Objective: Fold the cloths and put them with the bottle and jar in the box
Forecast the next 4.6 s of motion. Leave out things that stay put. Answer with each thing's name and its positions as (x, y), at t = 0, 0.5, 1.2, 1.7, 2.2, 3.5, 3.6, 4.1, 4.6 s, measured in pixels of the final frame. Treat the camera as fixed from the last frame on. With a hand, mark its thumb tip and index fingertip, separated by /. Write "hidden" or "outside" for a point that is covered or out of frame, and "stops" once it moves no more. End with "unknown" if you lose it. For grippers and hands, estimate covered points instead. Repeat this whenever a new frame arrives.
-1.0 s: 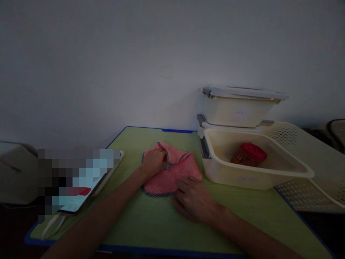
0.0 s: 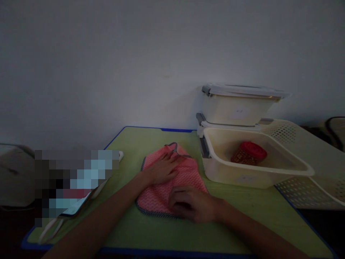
left hand: (178, 172)/(184, 160) (159, 153)/(161, 149) (164, 155)/(162, 160) (152, 150)/(158, 147) (176, 163)/(176, 153) (173, 162)/(174, 151) (173, 164)/(174, 153) (172, 161)/(171, 151) (170, 176)/(171, 161)
right hand: (177, 206)/(173, 213) (176, 187)/(173, 171) (177, 177)/(180, 164) (180, 173)/(182, 159) (177, 178)/(178, 164) (177, 171)/(178, 155) (176, 173)/(178, 159) (176, 175)/(179, 158) (169, 192)/(173, 167)

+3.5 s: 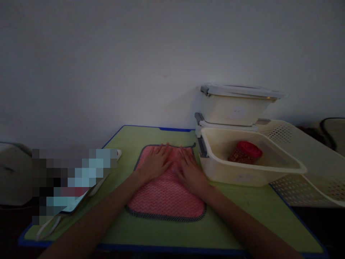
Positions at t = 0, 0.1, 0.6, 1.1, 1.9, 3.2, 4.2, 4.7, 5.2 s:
pink cloth with grey trim: (167, 181) (167, 182) (167, 182) (166, 180) (167, 179) (166, 224) (165, 192) stops
left hand: (171, 160)/(172, 150) (171, 163)/(172, 152) (170, 160)/(169, 150) (168, 174)/(169, 160) (154, 199)/(162, 179) outside (142, 170)/(142, 174) (139, 173)/(138, 172) (139, 165)/(141, 156)
right hand: (175, 170)/(176, 154) (174, 172)/(176, 158) (174, 173)/(177, 157) (166, 190)/(171, 166) (178, 210)/(173, 180) outside (193, 171)/(187, 171) (189, 171)/(184, 169) (189, 175)/(183, 173)

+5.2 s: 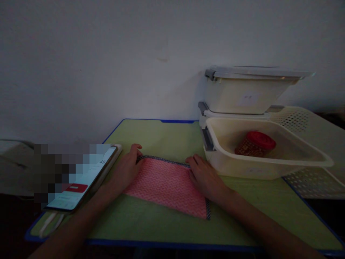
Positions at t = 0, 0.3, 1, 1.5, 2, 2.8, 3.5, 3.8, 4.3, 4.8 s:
pink cloth with grey trim: (167, 185) (167, 186) (165, 187) (159, 184) (161, 181) (160, 180) (160, 181) (159, 172) stops
left hand: (141, 159)/(142, 150) (141, 159)/(143, 160) (138, 157)/(141, 159) (130, 155)/(135, 156) (131, 156)/(136, 156) (166, 178)/(167, 159) (155, 173)/(153, 156) (154, 164)/(152, 150) (179, 164)/(178, 151) (178, 166)/(174, 153)
right hand: (194, 169)/(187, 166) (194, 170)/(189, 170) (189, 171)/(189, 172) (192, 168)/(191, 172) (195, 166)/(188, 165) (169, 189)/(170, 164) (169, 194)/(170, 166) (175, 180)/(175, 160) (174, 186)/(174, 165) (173, 186)/(173, 164)

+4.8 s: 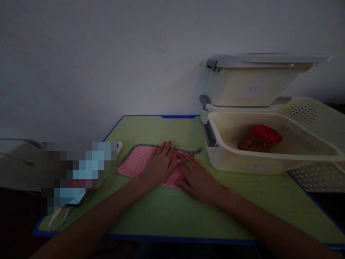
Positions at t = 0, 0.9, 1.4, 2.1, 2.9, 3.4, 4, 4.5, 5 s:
pink cloth with grey trim: (158, 166) (160, 167) (158, 167) (157, 168) (156, 166) (161, 168) (173, 163) (173, 158) (179, 162)
left hand: (179, 161)/(175, 149) (148, 166)/(145, 150) (176, 155)/(179, 146) (184, 154)/(190, 155) (177, 151)/(184, 152) (136, 169)/(137, 160) (150, 149)/(146, 132) (153, 134)/(153, 134) (165, 154)/(168, 154)
right hand: (175, 182)/(174, 160) (175, 182)/(176, 160) (175, 181)/(174, 160) (184, 175)/(178, 166) (181, 196)/(180, 193) (183, 200)/(181, 197) (181, 202)/(177, 195) (180, 205)/(169, 188) (180, 204)/(168, 188)

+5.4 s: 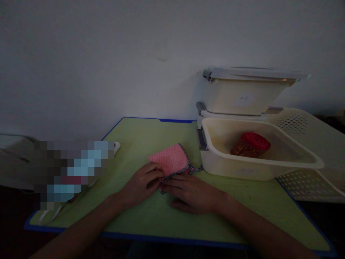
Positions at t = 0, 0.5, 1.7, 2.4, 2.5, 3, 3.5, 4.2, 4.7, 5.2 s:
pink cloth with grey trim: (171, 162) (169, 164) (170, 165) (170, 165) (170, 165) (169, 165) (170, 165) (172, 168) (171, 167) (168, 169)
left hand: (160, 177)/(166, 177) (161, 183)/(163, 188) (156, 193)/(160, 197) (161, 188)/(161, 194) (161, 189)/(160, 196) (161, 190)/(162, 196) (161, 192)/(162, 198) (176, 164)/(180, 154) (177, 174)/(181, 153) (175, 172)/(175, 154)
right hand: (170, 204)/(160, 189) (170, 200)/(169, 196) (170, 191)/(173, 190) (170, 186)/(174, 189) (170, 186)/(175, 190) (170, 189)/(174, 190) (170, 190)/(172, 191) (169, 189)/(167, 191) (166, 190)/(167, 193) (170, 193)/(174, 198)

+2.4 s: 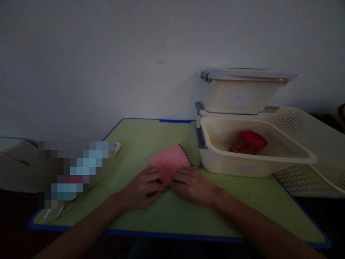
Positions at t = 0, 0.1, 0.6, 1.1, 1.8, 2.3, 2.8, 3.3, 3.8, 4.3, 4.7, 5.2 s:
pink cloth with grey trim: (170, 164) (170, 164) (170, 164) (170, 164) (173, 167) (171, 166) (168, 168) (169, 166) (166, 166) (165, 163) stops
left hand: (162, 186)/(162, 192) (162, 187)/(162, 194) (162, 188)/(163, 194) (162, 190)/(163, 196) (176, 163)/(180, 153) (178, 173)/(181, 152) (176, 171)/(175, 154) (173, 171)/(178, 154) (179, 171)/(177, 156) (172, 175)/(177, 153) (165, 174)/(174, 155) (175, 165)/(180, 154)
right hand: (171, 185)/(175, 188) (171, 185)/(176, 188) (171, 188)/(175, 189) (171, 188)/(173, 189) (170, 187)/(168, 189) (167, 188)/(168, 191) (171, 191)/(175, 196) (173, 182)/(171, 185) (178, 170)/(176, 171) (188, 169)/(175, 169) (184, 171)/(173, 174) (182, 170)/(174, 175)

